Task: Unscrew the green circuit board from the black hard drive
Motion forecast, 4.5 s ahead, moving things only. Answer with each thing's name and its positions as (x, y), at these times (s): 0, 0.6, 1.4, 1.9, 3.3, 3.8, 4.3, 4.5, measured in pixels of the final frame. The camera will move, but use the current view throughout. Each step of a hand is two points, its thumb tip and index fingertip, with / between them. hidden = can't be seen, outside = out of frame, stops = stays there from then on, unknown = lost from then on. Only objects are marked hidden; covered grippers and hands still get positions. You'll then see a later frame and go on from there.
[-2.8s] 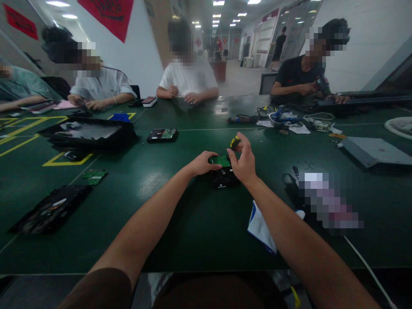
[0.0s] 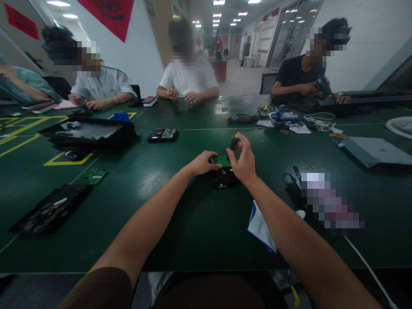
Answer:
yellow and black screwdriver: (233, 144) (234, 144) (242, 143) (263, 148) (256, 173) (255, 171) stops
right hand: (230, 150)/(238, 132) (232, 150)/(238, 133) (238, 148)/(251, 130) (259, 143)/(265, 138) (247, 156)/(247, 157) (246, 154)/(246, 151) (243, 152)/(243, 151) (243, 151)/(242, 151)

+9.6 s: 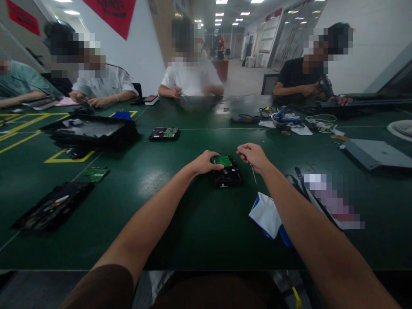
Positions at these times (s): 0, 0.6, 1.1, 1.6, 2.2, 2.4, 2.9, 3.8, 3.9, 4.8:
yellow and black screwdriver: (250, 163) (251, 165) (251, 173) (249, 174) stops
right hand: (237, 149)/(239, 149) (238, 149)/(240, 147) (236, 158)/(236, 159) (232, 161)/(231, 162) stops

